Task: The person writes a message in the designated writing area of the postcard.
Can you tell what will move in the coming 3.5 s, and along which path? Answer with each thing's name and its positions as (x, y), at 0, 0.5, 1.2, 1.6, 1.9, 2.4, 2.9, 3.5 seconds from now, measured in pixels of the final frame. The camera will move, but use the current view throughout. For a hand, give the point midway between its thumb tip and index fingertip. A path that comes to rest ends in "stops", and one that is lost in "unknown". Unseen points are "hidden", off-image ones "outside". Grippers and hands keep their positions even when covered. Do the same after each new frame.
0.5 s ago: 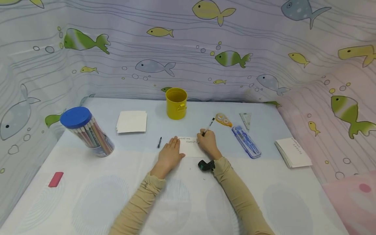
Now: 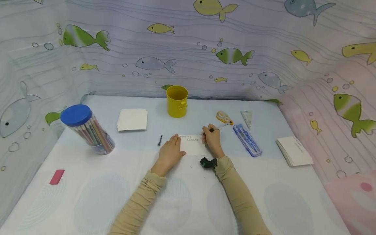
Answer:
clear pen with black grip: (219, 127) (222, 129) (223, 130) (222, 130) (220, 129) (214, 126) (208, 127) (206, 127)
black pen cap: (160, 140) (160, 140) (159, 139) (159, 139) (161, 136) (181, 127) (185, 126) (184, 127)
left hand: (179, 146) (178, 144) (161, 133) (157, 140) (159, 139) (179, 129) (184, 126) (183, 126)
right hand: (203, 131) (208, 127) (208, 126) (209, 122) (210, 122) (203, 122) (198, 125) (195, 127)

